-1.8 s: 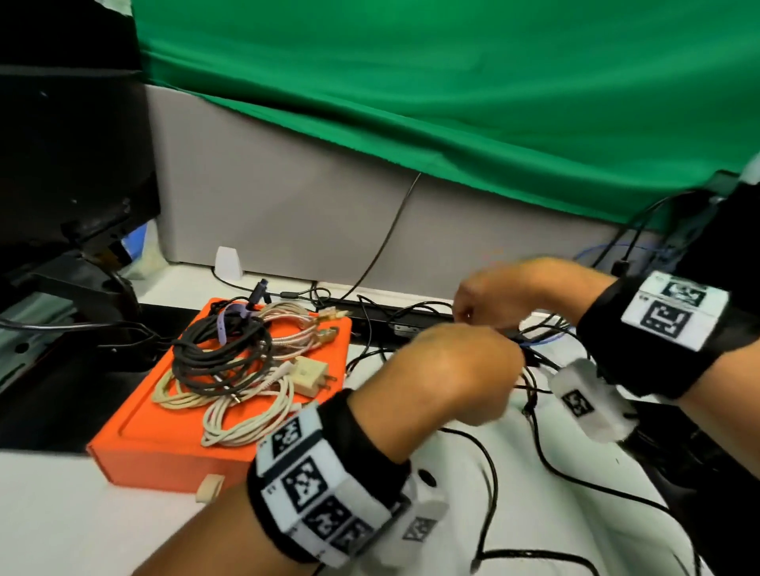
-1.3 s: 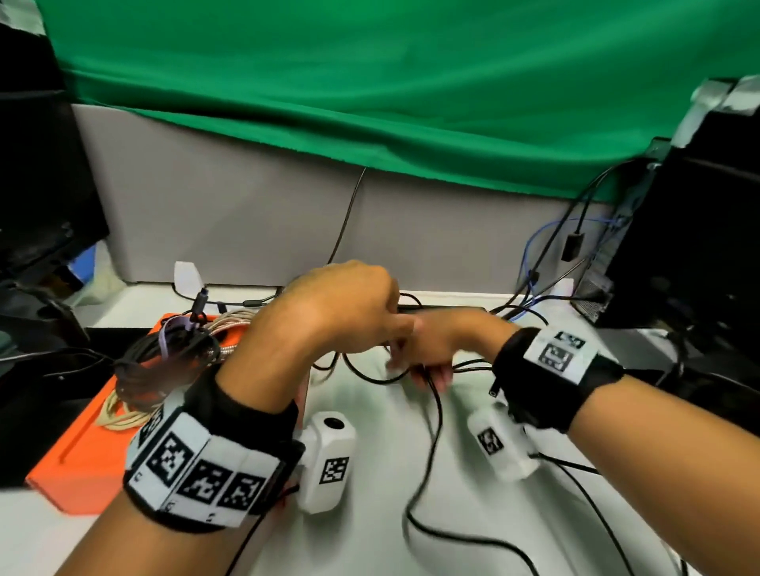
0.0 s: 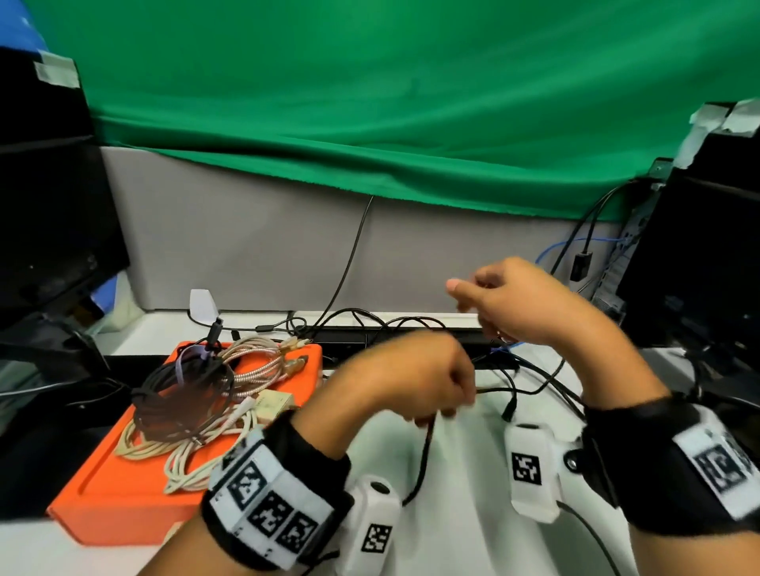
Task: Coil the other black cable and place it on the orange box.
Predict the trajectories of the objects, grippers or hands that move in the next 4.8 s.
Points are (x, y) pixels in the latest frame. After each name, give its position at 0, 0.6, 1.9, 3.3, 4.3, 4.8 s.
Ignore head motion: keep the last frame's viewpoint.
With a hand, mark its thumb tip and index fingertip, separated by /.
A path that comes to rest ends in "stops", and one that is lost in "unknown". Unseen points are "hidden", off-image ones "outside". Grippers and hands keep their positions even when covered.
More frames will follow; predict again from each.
black cable with barrel plug: (432, 425) (468, 302) (407, 270) (494, 273) (460, 300) (476, 318)
left hand: (454, 394)/(466, 408) (417, 244)/(406, 207) (414, 178)/(432, 198) (432, 255)/(444, 245) (375, 205)/(393, 207) (362, 183)/(380, 224)
right hand: (446, 281)/(465, 315) (463, 246)/(448, 243) (365, 321)/(374, 343) (391, 373)/(402, 376) (460, 227)/(438, 225) (456, 227)/(447, 233)

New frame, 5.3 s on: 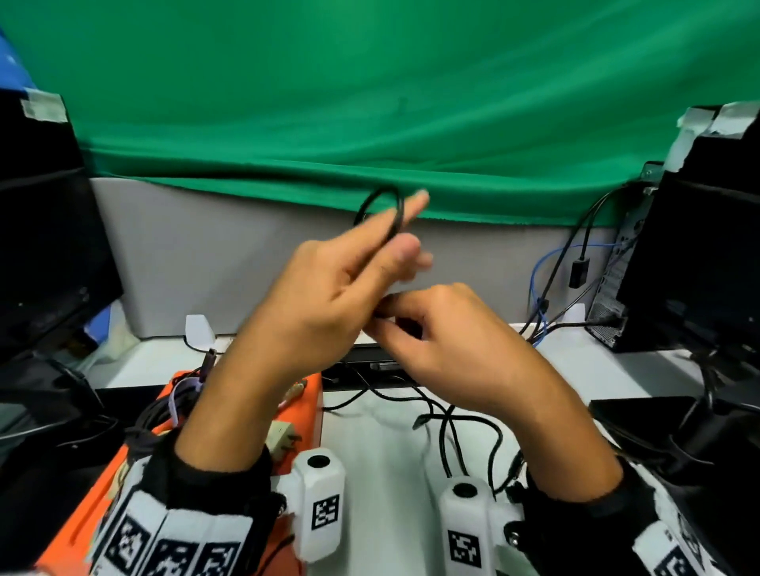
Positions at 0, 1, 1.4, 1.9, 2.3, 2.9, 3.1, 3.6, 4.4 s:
black cable with barrel plug: (410, 327) (410, 331) (384, 254) (429, 309) (317, 253) (368, 252) (297, 240) (406, 290) (422, 313)
left hand: (397, 235)/(425, 205) (373, 232)/(390, 270) (230, 175)/(237, 161) (399, 286)/(391, 328) (222, 161)/(273, 180) (316, 188)/(340, 204) (255, 173)/(307, 191) (373, 248)/(415, 281) (430, 304)/(412, 344)
right hand: (367, 317)/(380, 348) (430, 236)/(404, 250) (425, 274)/(422, 292) (469, 276)/(471, 276) (366, 327)/(371, 364) (416, 259)/(419, 289) (355, 339)/(377, 362) (433, 241)/(463, 276) (424, 278)/(443, 289)

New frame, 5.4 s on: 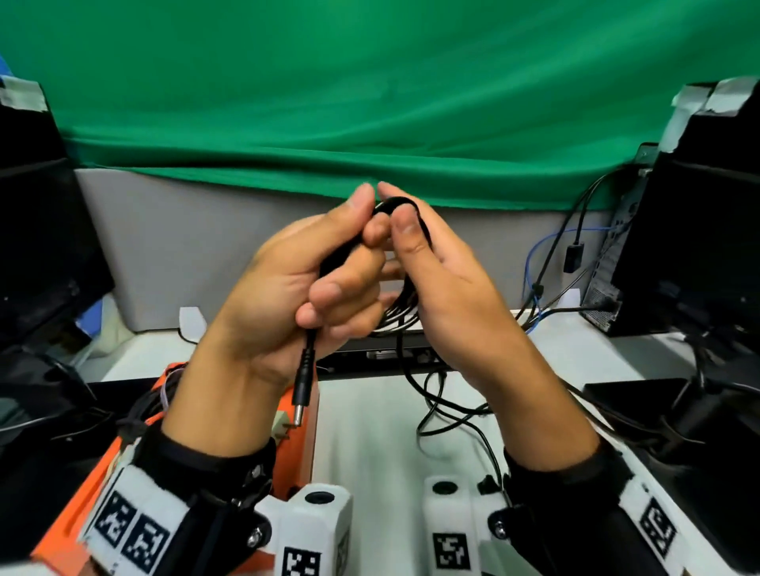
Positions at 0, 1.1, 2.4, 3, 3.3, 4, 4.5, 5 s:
black cable with barrel plug: (398, 291) (391, 305) (355, 227) (399, 312) (416, 316) (410, 255) (436, 267) (426, 266)
left hand: (363, 195)/(375, 240) (380, 187)/(372, 252) (380, 218)/(372, 232) (377, 217)/(391, 279) (393, 227)/(404, 302) (378, 216)/(399, 260) (281, 179)/(308, 214) (374, 208)/(422, 268)
right hand: (391, 207)/(369, 197) (415, 204)/(396, 248) (344, 351)/(351, 358) (389, 236)/(382, 218) (388, 307)/(352, 250) (439, 200)/(423, 186) (442, 212)/(423, 223) (446, 204)/(422, 212)

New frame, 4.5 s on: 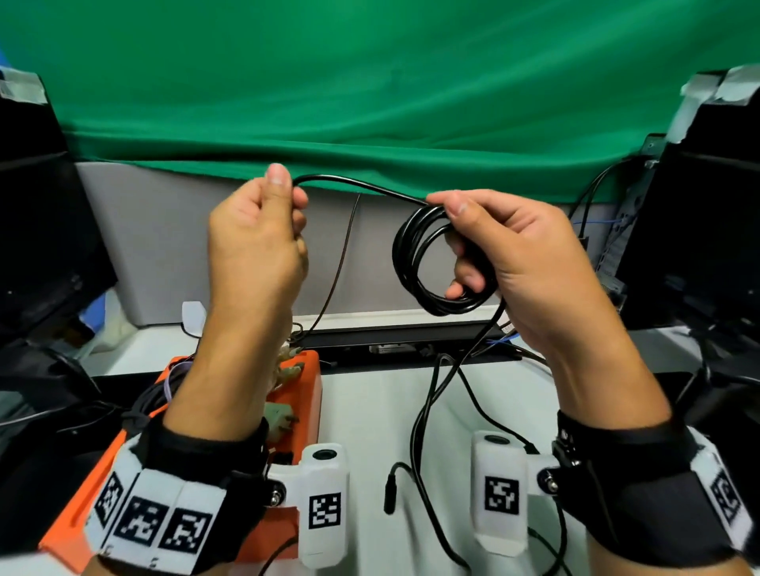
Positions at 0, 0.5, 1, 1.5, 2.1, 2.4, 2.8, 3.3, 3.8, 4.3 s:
black cable with barrel plug: (439, 259) (430, 258) (408, 262) (363, 244) (346, 246) (249, 213) (250, 214) (227, 217) (249, 224) (293, 226)
left hand: (283, 170)/(310, 206) (377, 199)/(425, 261) (396, 203)/(405, 250) (329, 169)/(365, 204) (399, 252)/(364, 275) (297, 186)/(286, 243) (283, 171)/(291, 232) (262, 184)/(263, 247) (276, 187)/(284, 243) (263, 166)/(276, 193)
right hand: (446, 203)/(426, 214) (449, 195)/(425, 203) (420, 195)/(389, 201) (405, 218)/(368, 263) (365, 348)/(389, 363) (385, 355)/(373, 348) (388, 337)/(383, 338) (487, 83)/(471, 165) (333, 366)/(341, 321) (385, 281)/(393, 264)

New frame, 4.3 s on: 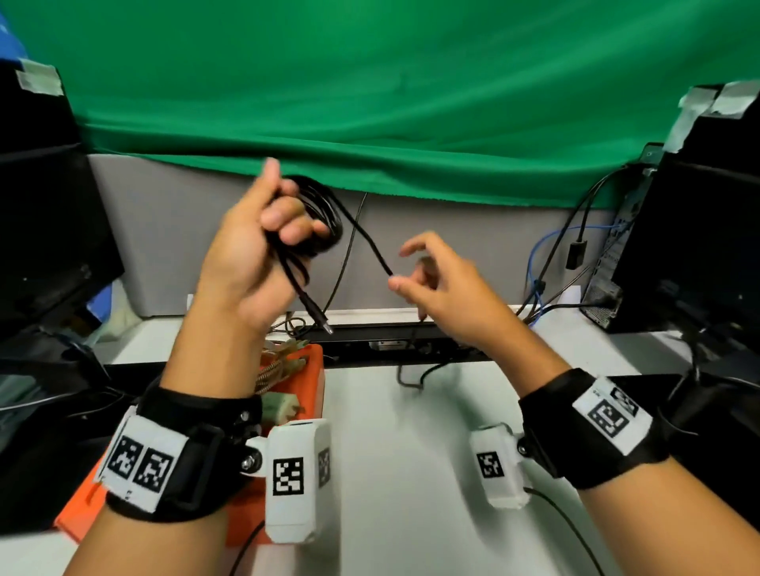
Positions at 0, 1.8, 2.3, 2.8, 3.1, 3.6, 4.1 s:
black cable with barrel plug: (306, 222) (399, 268) (397, 246) (372, 223) (317, 203) (362, 268) (288, 177)
right hand: (392, 277)/(400, 261) (403, 212)/(395, 233) (407, 198)/(400, 191) (413, 204)/(382, 218) (363, 298)/(357, 300) (418, 234)/(428, 226) (318, 317)/(319, 291)

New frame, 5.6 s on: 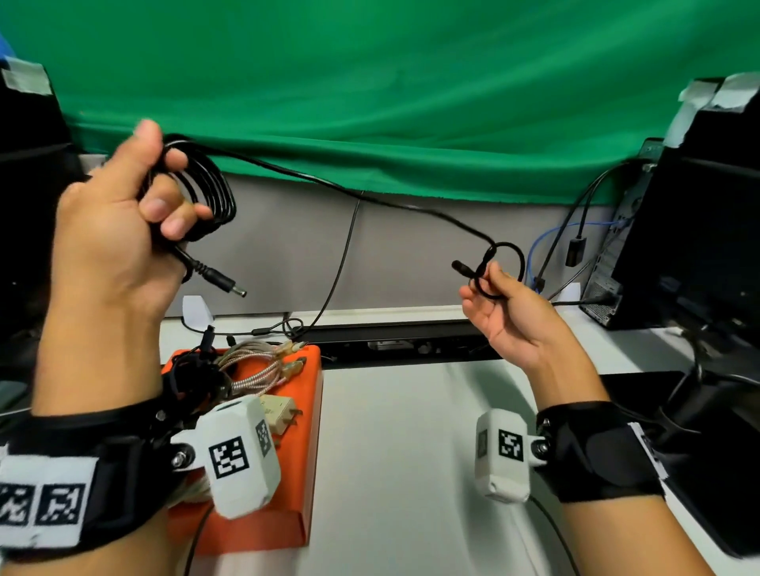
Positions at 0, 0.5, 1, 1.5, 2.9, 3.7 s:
black cable with barrel plug: (196, 194) (196, 205) (191, 202) (187, 205) (411, 263) (320, 174)
left hand: (149, 123)/(177, 156) (151, 144)/(178, 174) (139, 143)/(169, 175) (136, 142)/(164, 172) (401, 188)/(411, 238) (304, 130)/(337, 158)
right hand: (489, 265)/(479, 273) (477, 269)/(471, 261) (459, 289)/(456, 260) (484, 303)/(471, 291) (412, 202)/(410, 207) (368, 257)/(361, 264)

